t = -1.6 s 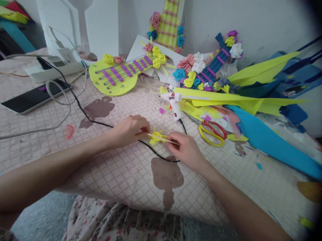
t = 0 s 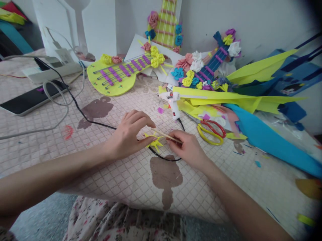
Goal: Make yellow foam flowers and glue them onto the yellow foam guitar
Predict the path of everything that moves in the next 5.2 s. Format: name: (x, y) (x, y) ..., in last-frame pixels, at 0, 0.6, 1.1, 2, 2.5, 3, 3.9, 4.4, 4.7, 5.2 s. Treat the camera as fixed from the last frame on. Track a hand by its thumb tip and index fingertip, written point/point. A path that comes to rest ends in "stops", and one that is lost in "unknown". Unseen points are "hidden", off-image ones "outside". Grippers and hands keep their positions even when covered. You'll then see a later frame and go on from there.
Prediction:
thin wooden stick: (166, 136) (160, 139) (158, 140) (163, 140) (160, 145) (160, 145) (156, 145) (156, 143) (155, 145) (158, 144)
left hand: (153, 136)/(153, 129) (145, 135)/(150, 127) (144, 135)/(149, 127) (149, 131)/(150, 132) (157, 149)/(156, 144) (153, 145)/(156, 143) (151, 143)/(154, 139) (149, 142)/(153, 139) (150, 142)/(153, 141) (152, 143)/(154, 142)
right hand: (169, 142)/(168, 143) (165, 144)/(165, 146) (162, 145)/(163, 148) (165, 145)/(163, 145) (159, 147)/(160, 150) (160, 146)/(159, 148) (157, 147)/(157, 149) (157, 146)/(157, 144) (158, 146)/(158, 146) (160, 146)/(159, 146)

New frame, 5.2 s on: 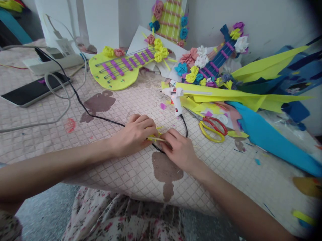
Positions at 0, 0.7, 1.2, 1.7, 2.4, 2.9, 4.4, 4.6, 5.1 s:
thin wooden stick: (160, 139) (157, 139) (157, 140) (153, 146) stops

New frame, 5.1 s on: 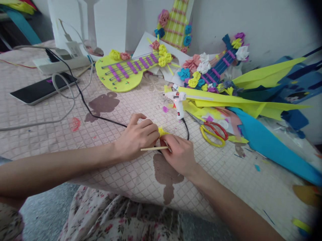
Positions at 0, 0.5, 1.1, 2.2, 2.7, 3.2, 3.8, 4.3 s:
thin wooden stick: (157, 148) (159, 144) (158, 145) hidden hidden (198, 158) (198, 158) hidden
right hand: (164, 141)/(162, 144) (165, 141)/(162, 140) (165, 141)/(162, 142) (172, 137)/(169, 137) (170, 139)/(165, 138) (164, 140)/(163, 138) stops

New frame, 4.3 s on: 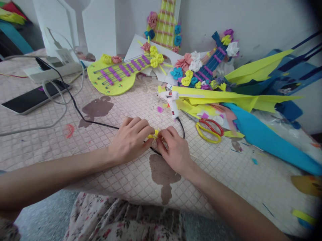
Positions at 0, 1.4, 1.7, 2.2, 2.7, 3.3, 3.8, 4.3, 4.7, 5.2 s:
thin wooden stick: hidden (192, 153) (191, 147) (190, 146) (191, 150) (191, 151) (190, 150) (190, 148) (190, 147) (185, 144)
left hand: (151, 136)/(150, 136) (150, 140)/(149, 142) stops
right hand: (159, 139)/(159, 140) (157, 144)/(157, 145) (157, 144)/(156, 143) (157, 143)/(156, 147) (158, 143)/(156, 144) (159, 144)/(157, 146) (158, 143)/(157, 146) (159, 143)/(157, 145) (156, 145)/(159, 148) (153, 149)/(155, 152)

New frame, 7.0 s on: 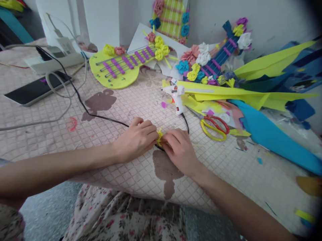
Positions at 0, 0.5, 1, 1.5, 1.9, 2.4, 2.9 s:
thin wooden stick: (194, 143) (194, 144) (192, 142) (189, 140) (193, 141) (193, 144) (172, 143)
right hand: (163, 141)/(163, 144) (163, 141)/(162, 145) (160, 142)/(163, 148) (158, 147)/(160, 152) (163, 142)/(162, 144) (162, 141)/(161, 144) (178, 144)/(178, 147)

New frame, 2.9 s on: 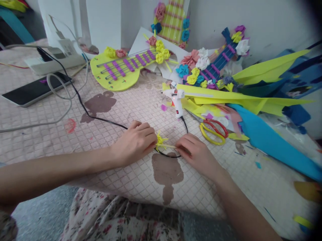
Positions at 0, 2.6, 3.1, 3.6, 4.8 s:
small yellow foam flower: (160, 141) (159, 130) (159, 130) (159, 132) (158, 132)
thin wooden stick: (171, 147) (196, 127) stops
white hot glue gun: (176, 99) (187, 128) (188, 131) (192, 134) (190, 138)
left hand: (156, 142)/(152, 145) (154, 134)/(157, 138) (155, 133)/(157, 138) (156, 134)/(157, 137) (155, 137)/(161, 127)
right hand: (178, 148)/(177, 151) (190, 145)/(193, 151) (191, 147)/(194, 152) (194, 153)/(191, 146) (190, 152)/(186, 149)

